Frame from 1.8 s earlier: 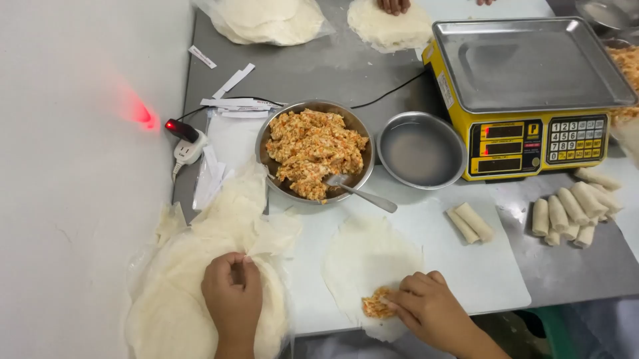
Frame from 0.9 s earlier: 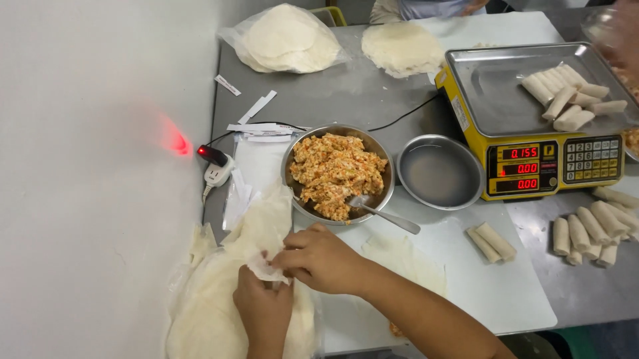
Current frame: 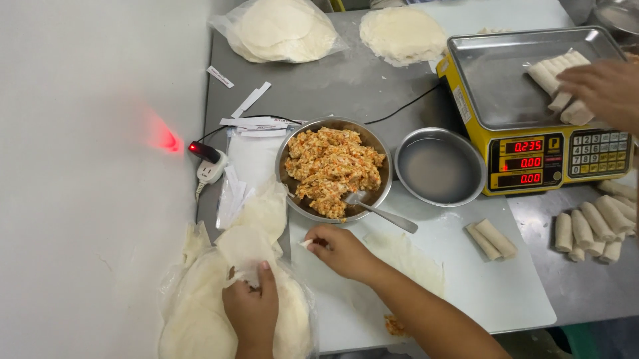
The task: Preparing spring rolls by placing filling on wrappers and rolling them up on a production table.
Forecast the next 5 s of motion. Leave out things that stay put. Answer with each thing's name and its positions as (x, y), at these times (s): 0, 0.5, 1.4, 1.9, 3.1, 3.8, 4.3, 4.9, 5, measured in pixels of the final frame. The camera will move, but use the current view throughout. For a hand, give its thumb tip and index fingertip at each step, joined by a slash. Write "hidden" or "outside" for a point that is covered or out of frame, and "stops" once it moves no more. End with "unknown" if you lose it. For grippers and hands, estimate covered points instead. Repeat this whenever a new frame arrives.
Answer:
spring roll wrapper with filling (spring roll): (404, 267) (404, 267) (404, 267) (404, 267) (404, 267) (401, 285) (403, 282) (404, 268) (402, 267)
torn wrapper scrap: (245, 254) (359, 300) (414, 304) (414, 300) (415, 313) (404, 317) (404, 317) hidden hidden
left hand: (263, 263)/(265, 290) (369, 302)/(359, 280) (390, 302)/(390, 309) (398, 316)/(397, 288) (301, 280)/(318, 259) (372, 343)/(380, 329) (387, 331)/(389, 330) (395, 299)/(387, 275) (399, 304)/(389, 281)
right hand: (309, 245)/(305, 245) (366, 299)/(366, 305) (442, 311)/(422, 308) (431, 306)/(411, 300) (429, 306)/(419, 304) (441, 314)/(426, 306) (423, 342)/(426, 320) (416, 300)/(396, 279) (402, 302)/(393, 281)

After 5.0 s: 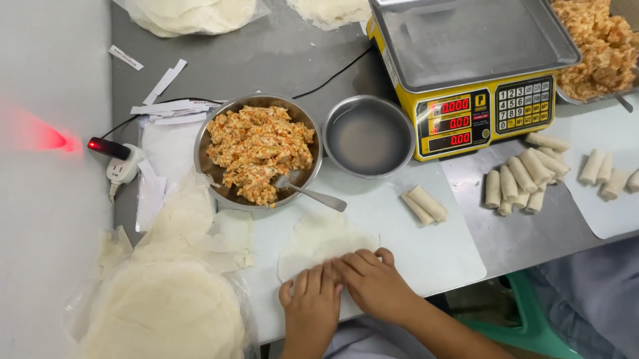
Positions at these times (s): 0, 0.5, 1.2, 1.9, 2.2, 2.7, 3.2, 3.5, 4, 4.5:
spring roll wrapper with filling (spring roll): (329, 251) (330, 261) (329, 257) (331, 262) (334, 261) (349, 254) (331, 249) (327, 248) (328, 258) (332, 267)
left hand: (340, 285)/(328, 263) (341, 296)/(338, 286) (312, 293)/(315, 283) (295, 300)/(301, 289) (305, 293)/(308, 283) (339, 290)/(342, 275) (334, 287)/(341, 282) stops
right hand: (344, 282)/(333, 262) (351, 290)/(346, 287) (386, 286)/(363, 263) (388, 282)/(367, 255) (385, 275)/(374, 272) (384, 276)/(373, 276) (352, 285)/(343, 285) (351, 278)/(339, 279) (341, 249)/(326, 221) (322, 251)/(299, 235)

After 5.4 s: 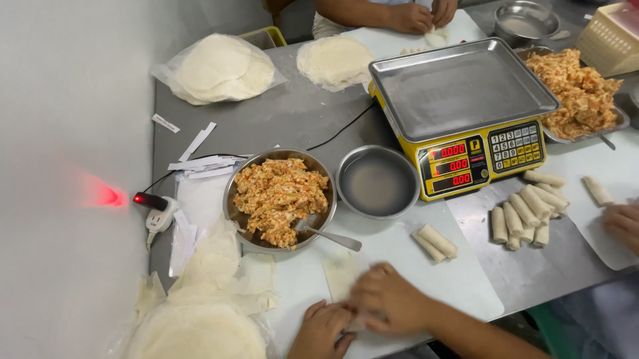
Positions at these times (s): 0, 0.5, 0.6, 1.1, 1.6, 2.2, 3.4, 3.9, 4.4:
spring roll wrapper with filling (spring roll): (343, 287) (344, 284) (343, 284) (343, 281) (340, 282) (340, 270) (332, 254) (372, 341) (442, 231)
left hand: (351, 339)/(350, 322) (341, 308)/(344, 300) (336, 307)/(346, 297) (338, 299)/(341, 286) (334, 301)/(336, 283) (331, 283)/(331, 267) (328, 267)/(326, 252) unknown
right hand: (359, 320)/(347, 306) (358, 301)/(348, 298) (357, 298)/(349, 296) (359, 290)/(354, 291) (352, 286)/(345, 270) (355, 272)/(345, 260) (337, 256)/(333, 247) (376, 343)/(374, 331) (457, 237)/(452, 233)

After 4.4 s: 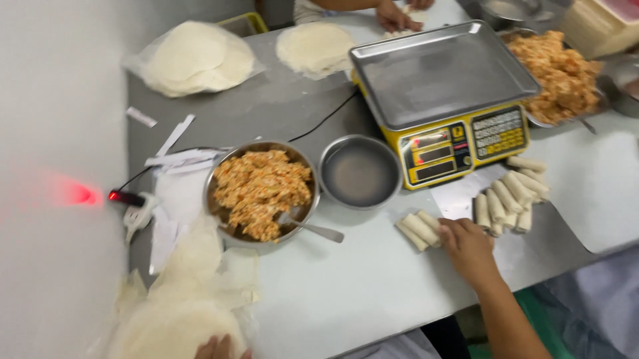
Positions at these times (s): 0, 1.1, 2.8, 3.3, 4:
thin round wrapper: hidden (135, 354) (377, 306) (377, 316) (369, 333)
left hand: (246, 349)/(228, 340) outside unknown
right hand: (445, 227)/(441, 222) (386, 282)/(376, 278) (426, 299)/(419, 298) outside (425, 331)/(405, 328)

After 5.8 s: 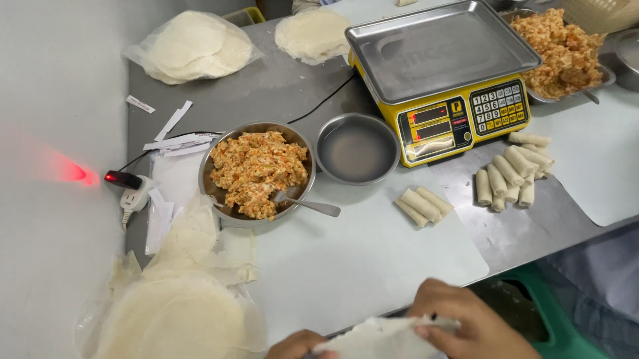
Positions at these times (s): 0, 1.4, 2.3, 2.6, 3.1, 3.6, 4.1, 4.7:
thin round wrapper: (379, 341) (340, 274) stops
left hand: (330, 351)/(326, 351) (347, 326)/(351, 316) (348, 324)/(355, 302) (350, 325)/(355, 299) (347, 321)/(356, 299) (354, 333)/(355, 298) (349, 324)/(354, 300) (350, 315)/(356, 299)
right hand: (410, 324)/(402, 325) (352, 181)/(353, 163) (316, 245)/(301, 222) (317, 255)/(303, 232) (313, 256)/(300, 233) (316, 242)/(305, 221) (316, 238)/(307, 212) (305, 266)/(292, 239)

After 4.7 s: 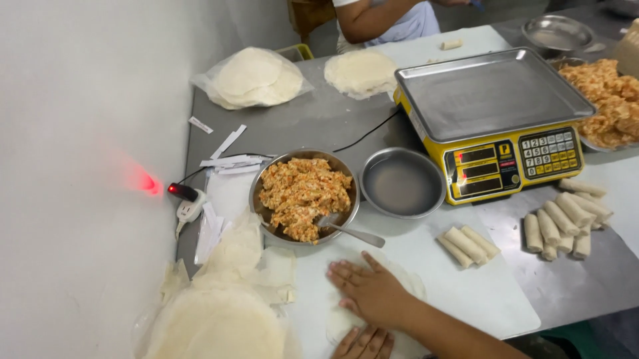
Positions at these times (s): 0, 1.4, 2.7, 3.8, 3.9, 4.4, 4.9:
metal fork: (351, 232) (334, 198) (406, 336) (413, 322) (405, 329) (407, 338) (351, 211)
dollop of orange filling: hidden hidden (377, 344) (389, 339) (390, 340) (383, 345) (388, 340)
left hand: (384, 351)/(390, 335) (390, 354)/(391, 332) outside (376, 352)/outside (379, 354)/outside (381, 358)/outside (373, 355)/outside
right hand: (341, 294)/(329, 265) (361, 200)/(356, 196) (416, 334)/(436, 339) (426, 309)/(452, 320) (416, 314)/(436, 326) (431, 333)/(437, 329) (364, 208)/(381, 215)

